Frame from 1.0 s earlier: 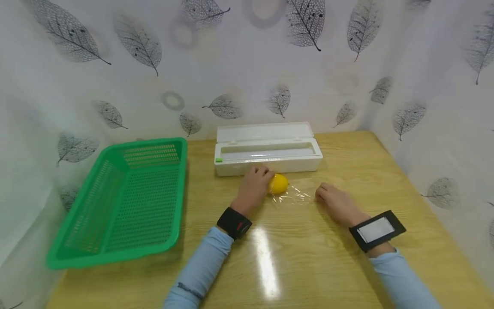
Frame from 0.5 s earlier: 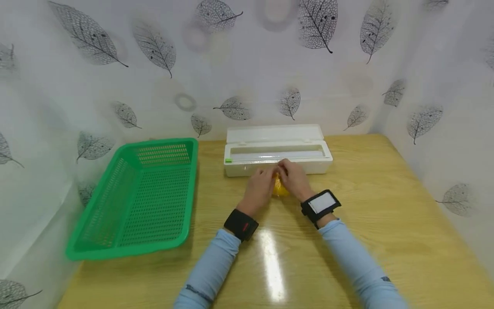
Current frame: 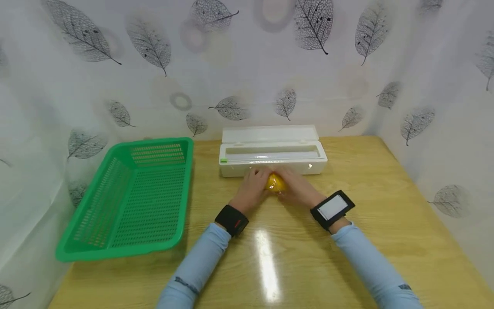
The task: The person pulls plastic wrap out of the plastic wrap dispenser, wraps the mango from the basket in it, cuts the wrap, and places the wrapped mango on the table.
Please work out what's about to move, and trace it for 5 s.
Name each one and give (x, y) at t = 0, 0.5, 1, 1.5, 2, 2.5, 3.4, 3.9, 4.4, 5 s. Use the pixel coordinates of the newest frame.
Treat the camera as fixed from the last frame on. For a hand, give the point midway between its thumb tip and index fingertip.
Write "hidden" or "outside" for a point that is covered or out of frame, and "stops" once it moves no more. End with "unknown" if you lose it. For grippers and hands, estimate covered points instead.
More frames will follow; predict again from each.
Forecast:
left hand: (272, 182) (271, 183) (270, 180) (268, 178) (267, 180) (268, 178) (267, 175) (265, 175) (261, 173) (272, 176)
right hand: (274, 184) (273, 182) (277, 180) (276, 176) (274, 177) (275, 178) (276, 172) (278, 171) (281, 170) (282, 174)

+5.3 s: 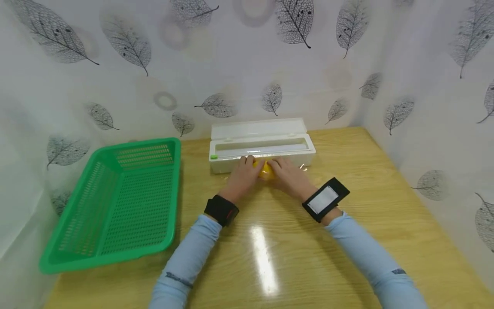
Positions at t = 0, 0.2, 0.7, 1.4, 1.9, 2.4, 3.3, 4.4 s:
yellow mango: (265, 169) (264, 169) (261, 166) (259, 170) (258, 171) (249, 174) stops
clear plastic wrap sheet: (266, 169) (265, 168) (259, 164) (255, 168) (255, 170) (237, 172) stops
left hand: (263, 171) (259, 168) (254, 166) (254, 171) (254, 173) (217, 151) (219, 153) (224, 157)
right hand: (270, 171) (268, 169) (268, 167) (267, 169) (268, 170) (240, 156) (222, 155) (229, 155)

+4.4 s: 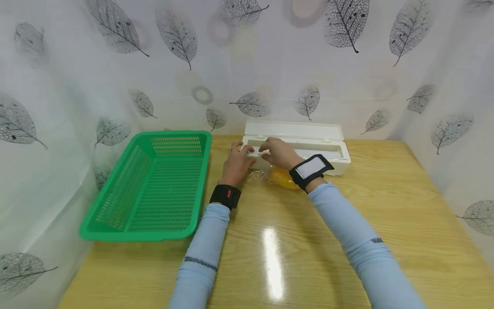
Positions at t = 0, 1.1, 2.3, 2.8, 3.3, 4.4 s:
yellow mango: (284, 178) (284, 178) (284, 178) (288, 182) (292, 186) (302, 177)
clear plastic wrap sheet: (281, 177) (281, 177) (281, 177) (288, 183) (293, 187) (306, 180)
left hand: (254, 156) (251, 155) (254, 158) (254, 149) (285, 183) (275, 154)
right hand: (260, 155) (243, 152) (345, 160) unknown

